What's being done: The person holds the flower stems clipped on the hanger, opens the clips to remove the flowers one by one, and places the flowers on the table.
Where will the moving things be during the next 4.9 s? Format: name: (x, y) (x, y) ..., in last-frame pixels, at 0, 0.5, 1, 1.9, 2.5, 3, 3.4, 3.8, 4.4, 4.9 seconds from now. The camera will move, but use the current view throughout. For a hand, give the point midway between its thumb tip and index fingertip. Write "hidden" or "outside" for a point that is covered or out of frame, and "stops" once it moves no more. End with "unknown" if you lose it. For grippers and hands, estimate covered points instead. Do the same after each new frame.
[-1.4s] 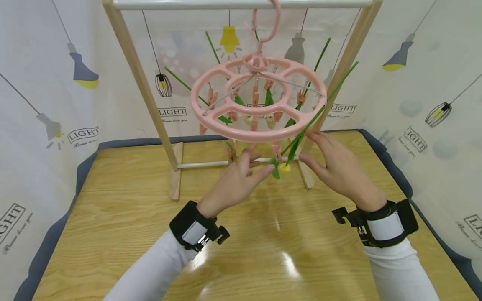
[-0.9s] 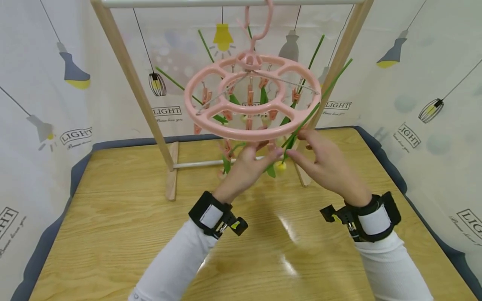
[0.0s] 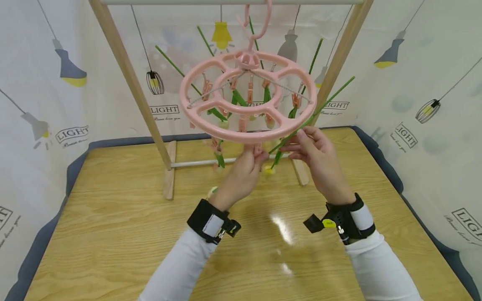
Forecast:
white tulip: (285, 141) (277, 145) (278, 143) (276, 141) (276, 142) (284, 141) (292, 142) (306, 151) (338, 143) (351, 149)
left hand: (266, 149) (257, 144) (256, 148) (255, 143) (252, 145) (248, 142) (246, 142) (244, 142) stops
right hand: (293, 133) (289, 134) (279, 138) (268, 142) (270, 142) (278, 142) (291, 138) (312, 136) (344, 120) (344, 120)

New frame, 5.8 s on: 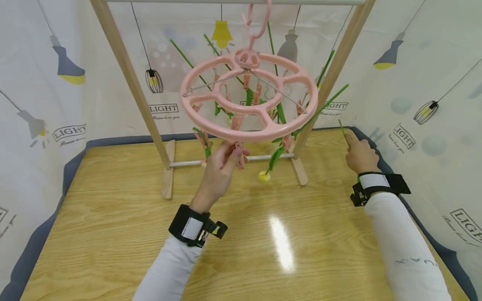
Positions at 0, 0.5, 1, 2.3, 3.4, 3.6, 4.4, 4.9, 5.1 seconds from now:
white tulip: (346, 138) (330, 144) (317, 150) (314, 160) (326, 191) stops
left hand: (244, 144) (244, 144) (243, 145) (243, 146) (237, 141) (236, 141) (231, 140) stops
right hand: (343, 141) (329, 153) (316, 161) (310, 166) (314, 157) (313, 151) (285, 138) (271, 143) (266, 146)

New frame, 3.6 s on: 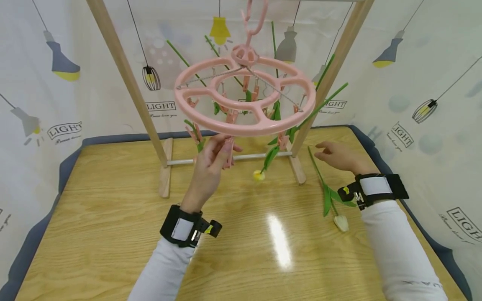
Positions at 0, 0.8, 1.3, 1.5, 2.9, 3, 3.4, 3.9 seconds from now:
yellow tulip: (291, 132) (291, 132) (289, 137) (287, 139) (269, 146) (270, 145) (268, 146) (261, 148)
left hand: (233, 140) (229, 139) (226, 139) (225, 139) (256, 153) (257, 154) (253, 157) (247, 144)
right hand: (312, 150) (283, 137) (269, 141) (264, 144) (248, 145) (247, 146) (249, 142) (267, 140)

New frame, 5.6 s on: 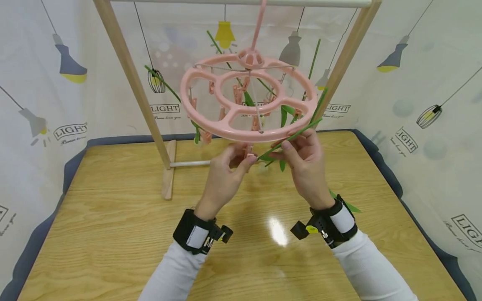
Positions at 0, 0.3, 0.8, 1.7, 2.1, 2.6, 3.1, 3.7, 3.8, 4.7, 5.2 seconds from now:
yellow tulip: (267, 152) (267, 152) (268, 150) (268, 150) (268, 154) (270, 158) (275, 159) (292, 158) (301, 154) (341, 134) (352, 133)
left hand: (255, 153) (255, 153) (255, 152) (253, 154) (252, 153) (247, 149) (241, 145) (238, 144) stops
right hand: (285, 137) (283, 139) (279, 139) (276, 140) (277, 139) (279, 142) (282, 144) (302, 139) (310, 135) (349, 109) (362, 98)

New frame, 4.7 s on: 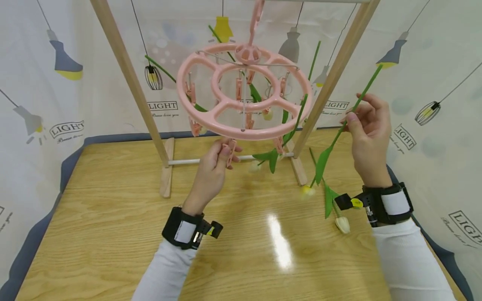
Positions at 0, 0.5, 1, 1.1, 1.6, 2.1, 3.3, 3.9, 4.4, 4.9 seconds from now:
yellow tulip: (340, 131) (351, 130) (363, 135) (364, 140) (364, 158) (360, 167) (347, 172) (338, 173) (331, 178) (332, 179)
right hand: (348, 106) (361, 95) (363, 99) (364, 102) (357, 121) (351, 130) (337, 159) (329, 164) (324, 166) (322, 169)

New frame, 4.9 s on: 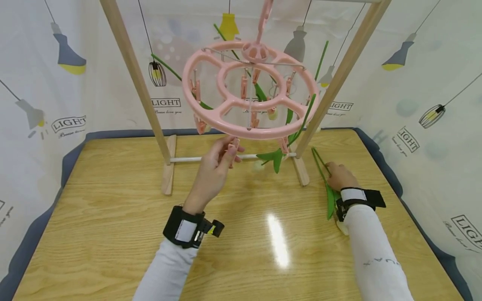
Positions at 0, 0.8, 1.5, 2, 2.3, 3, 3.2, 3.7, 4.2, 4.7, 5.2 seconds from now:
yellow tulip: (335, 181) (340, 192) (340, 192) (340, 192) (340, 192) (340, 192) (340, 192) hidden hidden hidden hidden
white tulip: (291, 140) (291, 140) (291, 140) (290, 142) (287, 143) (284, 142) (279, 144) (271, 144) (269, 150) (266, 152) (270, 151)
left hand: (238, 140) (239, 141) (239, 143) (239, 145) (248, 149) (272, 148) (271, 154) (262, 152) (259, 149) stops
right hand: (324, 169) (327, 164) (292, 145) (273, 148) (269, 152) (259, 172) (257, 177) (273, 158) (283, 142) (282, 134) (281, 139)

